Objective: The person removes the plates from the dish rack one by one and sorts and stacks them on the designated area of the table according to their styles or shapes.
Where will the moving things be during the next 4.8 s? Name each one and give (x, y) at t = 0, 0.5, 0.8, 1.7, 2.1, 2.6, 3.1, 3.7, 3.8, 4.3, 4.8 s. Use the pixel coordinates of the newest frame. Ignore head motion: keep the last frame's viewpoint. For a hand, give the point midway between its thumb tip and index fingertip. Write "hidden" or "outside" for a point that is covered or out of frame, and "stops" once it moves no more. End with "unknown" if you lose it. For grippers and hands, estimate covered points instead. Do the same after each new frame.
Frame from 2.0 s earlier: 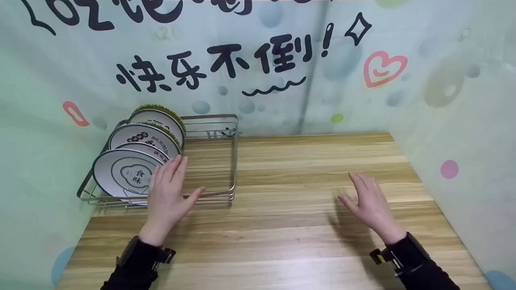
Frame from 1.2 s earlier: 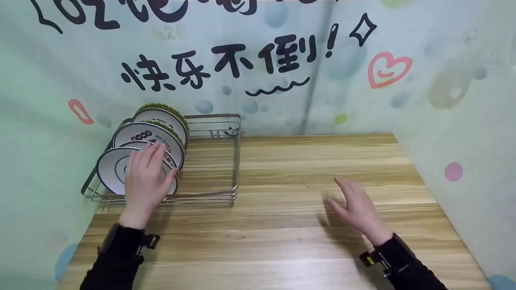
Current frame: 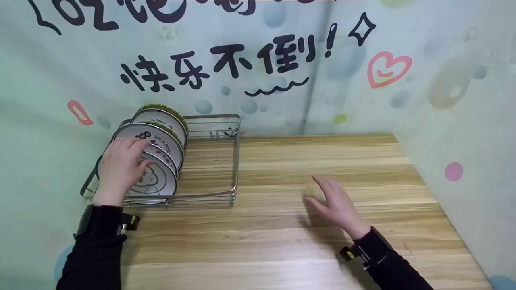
white plate with black flower outline: (138, 173) (138, 173) (139, 173) (140, 174) (154, 171) (172, 157) (185, 145) (202, 143) (205, 144) (224, 152) (241, 158)
left hand: (148, 146) (147, 146) (147, 150) (147, 151) (151, 145) (154, 132) (154, 121) (168, 120) (171, 122) (189, 131) (208, 136)
right hand: (309, 181) (301, 179) (301, 178) (303, 172) (302, 172) (300, 170) (298, 172) (297, 169) (297, 169) (293, 169) (291, 166)

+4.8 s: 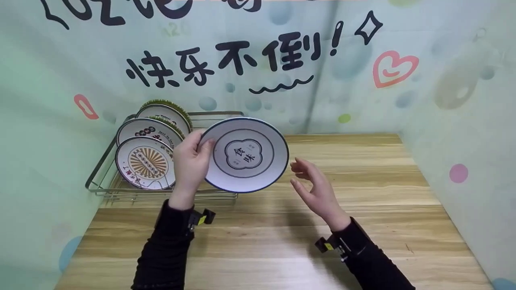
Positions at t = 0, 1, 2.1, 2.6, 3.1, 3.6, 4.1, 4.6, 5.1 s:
white plate with black flower outline: (244, 155) (266, 168) (273, 170) (285, 165) (301, 161) (318, 160) (334, 160) (350, 161) (361, 164)
left hand: (211, 132) (238, 143) (246, 147) (251, 148) (238, 152) (226, 155) (216, 156) (205, 157) (195, 155)
right hand: (293, 164) (296, 169) (303, 167) (315, 164) (328, 163) (343, 163) (358, 164) (374, 166) (386, 169)

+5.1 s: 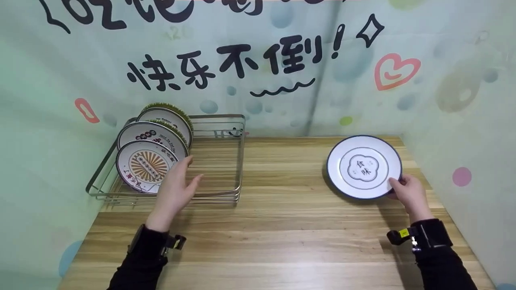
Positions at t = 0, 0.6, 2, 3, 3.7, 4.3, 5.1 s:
white plate with black flower outline: (364, 167) (375, 170) (376, 176) stops
left hand: (196, 159) (184, 157) (176, 150) (166, 139) (164, 131) (164, 125) (161, 116)
right hand: (389, 172) (402, 176) (399, 187) (404, 184) (399, 170) (383, 167) (370, 167)

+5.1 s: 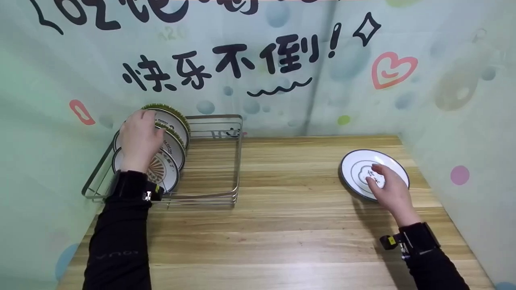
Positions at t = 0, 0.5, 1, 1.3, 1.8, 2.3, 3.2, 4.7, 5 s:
white plate with red Chinese characters: (150, 145) (150, 145) (150, 145) (150, 145) (149, 145) (149, 145) (148, 147) (163, 147) (165, 144)
left hand: (157, 117) (155, 119) (155, 123) (156, 125) (159, 127) (159, 129) (164, 126) (144, 123) (143, 119)
right hand: (368, 166) (360, 168) (350, 170) (346, 171) (340, 172) (335, 173) (331, 172) (329, 168) (328, 167)

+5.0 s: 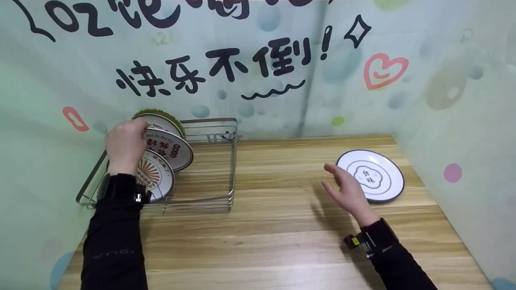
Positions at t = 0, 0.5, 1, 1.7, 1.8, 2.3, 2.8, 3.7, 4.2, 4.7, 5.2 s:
white plate with red Chinese characters: (159, 149) (166, 142) (174, 134) (184, 131) (187, 131) (198, 130) (211, 131) (231, 138) (242, 143) (252, 148) (258, 152)
left hand: (137, 125) (139, 118) (147, 107) (158, 102) (160, 102) (166, 103) (179, 105) (198, 111) (209, 115) (220, 119) (228, 122)
right hand: (322, 168) (322, 167) (321, 167) (314, 165) (313, 165) (311, 165) (307, 166) (295, 166) (289, 162) stops

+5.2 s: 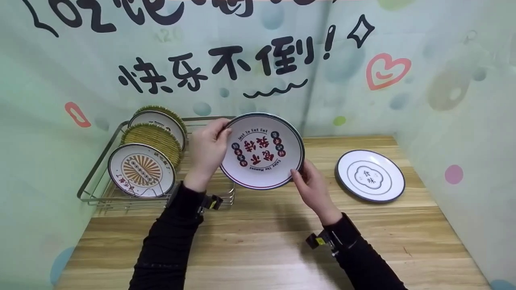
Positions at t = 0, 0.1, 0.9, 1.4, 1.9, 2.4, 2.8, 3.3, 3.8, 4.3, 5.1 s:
white plate with red Chinese characters: (260, 151) (263, 151) (271, 154) (278, 155) (286, 156) (295, 157) (305, 159) (317, 162) (330, 163) (346, 164) (364, 166)
left hand: (231, 120) (233, 120) (242, 124) (242, 127) (232, 132) (227, 136) (220, 141) (210, 147) (203, 151) (192, 155) (172, 157)
right hand: (290, 161) (292, 161) (301, 160) (308, 161) (314, 161) (323, 163) (332, 164) (343, 167) (356, 168) (372, 170) (389, 173)

